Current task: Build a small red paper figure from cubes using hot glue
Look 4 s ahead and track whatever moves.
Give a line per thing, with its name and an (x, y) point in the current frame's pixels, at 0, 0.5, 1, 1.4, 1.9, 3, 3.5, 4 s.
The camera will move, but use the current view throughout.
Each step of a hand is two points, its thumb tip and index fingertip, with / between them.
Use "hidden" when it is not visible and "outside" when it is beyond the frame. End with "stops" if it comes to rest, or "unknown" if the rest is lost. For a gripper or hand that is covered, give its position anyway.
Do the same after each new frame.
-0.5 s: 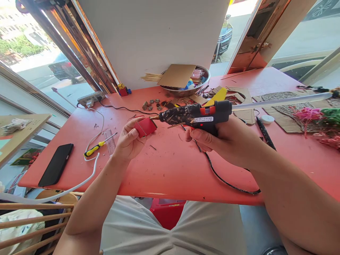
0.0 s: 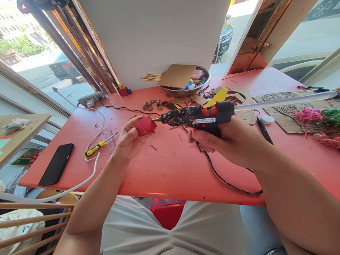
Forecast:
red paper cube: (145, 126) (142, 124) (138, 121) (139, 125) (156, 135) (158, 137) (159, 137) (161, 137)
black hot glue gun: (202, 116) (203, 118) (204, 123) (174, 149) (174, 159) stops
left hand: (135, 128)/(140, 119) (133, 126)/(134, 119) (128, 115)/(133, 119) (131, 121)/(136, 121) (148, 133)/(153, 128) (151, 136)/(154, 130) (152, 137)/(157, 129) (168, 146)/(153, 129)
right hand: (184, 128)/(201, 141) (181, 129)/(205, 142) (186, 138)/(194, 143) (187, 152)/(177, 146) (162, 143)/(156, 128) (165, 141)/(154, 135) (162, 142)/(155, 133) (162, 145)/(162, 135)

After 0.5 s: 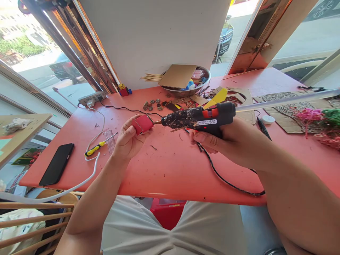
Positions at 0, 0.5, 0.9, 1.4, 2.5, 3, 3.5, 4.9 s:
red paper cube: (142, 124) (138, 121) (139, 126) (157, 135) (158, 137) (159, 137) (162, 137) (167, 145)
black hot glue gun: (203, 118) (204, 123) (174, 149) (174, 159) stops
left hand: (133, 126)/(134, 120) (128, 115)/(133, 119) (131, 121)/(136, 121) (149, 133)/(153, 129) (152, 136)/(154, 130) (152, 137)/(157, 129) (168, 147)/(153, 129) (162, 144)/(164, 138)
right hand: (182, 129)/(206, 142) (186, 139)/(195, 143) (187, 152)/(177, 146) (162, 143)/(156, 128) (166, 141)/(154, 135) (162, 142)/(155, 133) (162, 145)/(163, 135) (170, 145)/(166, 142)

